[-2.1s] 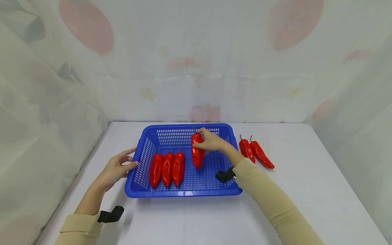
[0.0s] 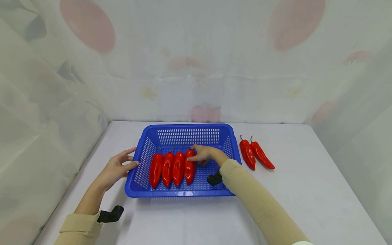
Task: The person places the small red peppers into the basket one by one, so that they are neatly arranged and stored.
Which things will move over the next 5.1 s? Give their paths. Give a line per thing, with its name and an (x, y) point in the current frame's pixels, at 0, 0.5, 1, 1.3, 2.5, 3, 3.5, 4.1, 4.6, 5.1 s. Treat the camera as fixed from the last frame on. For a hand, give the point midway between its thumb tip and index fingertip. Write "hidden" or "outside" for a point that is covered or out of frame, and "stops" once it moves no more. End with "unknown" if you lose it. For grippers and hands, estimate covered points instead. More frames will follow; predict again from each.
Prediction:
right hand: (184, 156) (185, 157) (186, 154) (187, 150) (193, 133) (205, 127) (224, 128) (243, 132) (253, 137) (257, 141)

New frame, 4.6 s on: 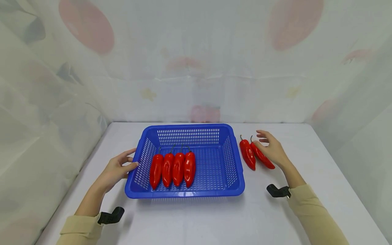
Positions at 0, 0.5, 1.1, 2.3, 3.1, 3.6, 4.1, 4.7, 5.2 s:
small red pepper: (262, 156) (262, 156) (262, 157) (261, 153) (260, 145) (257, 141) (250, 136) (241, 131) (229, 134)
right hand: (253, 137) (257, 141) (255, 146) (255, 145) (254, 137) (251, 132) (244, 126) (234, 120) (223, 122)

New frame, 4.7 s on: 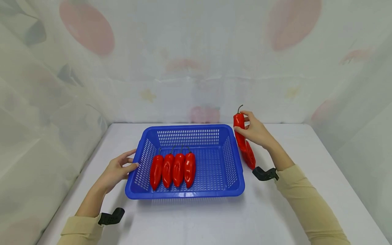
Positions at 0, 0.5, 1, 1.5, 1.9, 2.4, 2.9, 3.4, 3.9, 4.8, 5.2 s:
small red pepper: (240, 132) (229, 135) (220, 140) (213, 147) (209, 151) (206, 154) (205, 159) (204, 162) (202, 164) (202, 167) (201, 168)
right hand: (234, 121) (223, 123) (213, 128) (206, 135) (201, 140) (199, 144) (198, 149) (197, 151) (195, 155) (194, 159) (195, 159)

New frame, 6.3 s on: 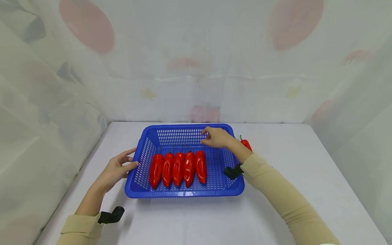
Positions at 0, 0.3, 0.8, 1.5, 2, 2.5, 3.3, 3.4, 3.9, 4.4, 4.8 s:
small red pepper: (247, 146) (247, 146) (247, 146) (247, 146) (247, 146) (247, 146) (248, 155) (248, 155) (247, 155) (249, 153) (250, 150)
right hand: (198, 139) (201, 133) (215, 122) (234, 124) (240, 130) (243, 137) (242, 143) (241, 144) (241, 145) (242, 143) (243, 139)

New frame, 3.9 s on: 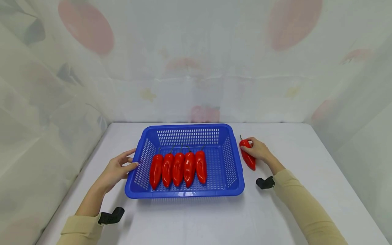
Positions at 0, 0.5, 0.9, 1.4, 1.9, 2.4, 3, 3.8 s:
small red pepper: (247, 154) (249, 153) (250, 149) (251, 144) (250, 139) (248, 135) (242, 133) hidden
right hand: (241, 145) (242, 143) (243, 139) (244, 134) (244, 128) (242, 123) (234, 121) unknown

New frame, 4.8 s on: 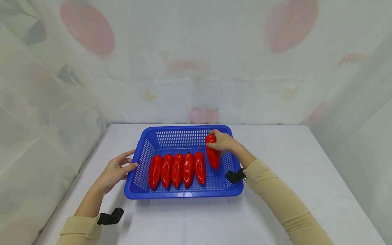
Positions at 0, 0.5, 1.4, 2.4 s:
small red pepper: (213, 152) (211, 158) (210, 163) hidden
right hand: (205, 140) (203, 147) (202, 152) unknown

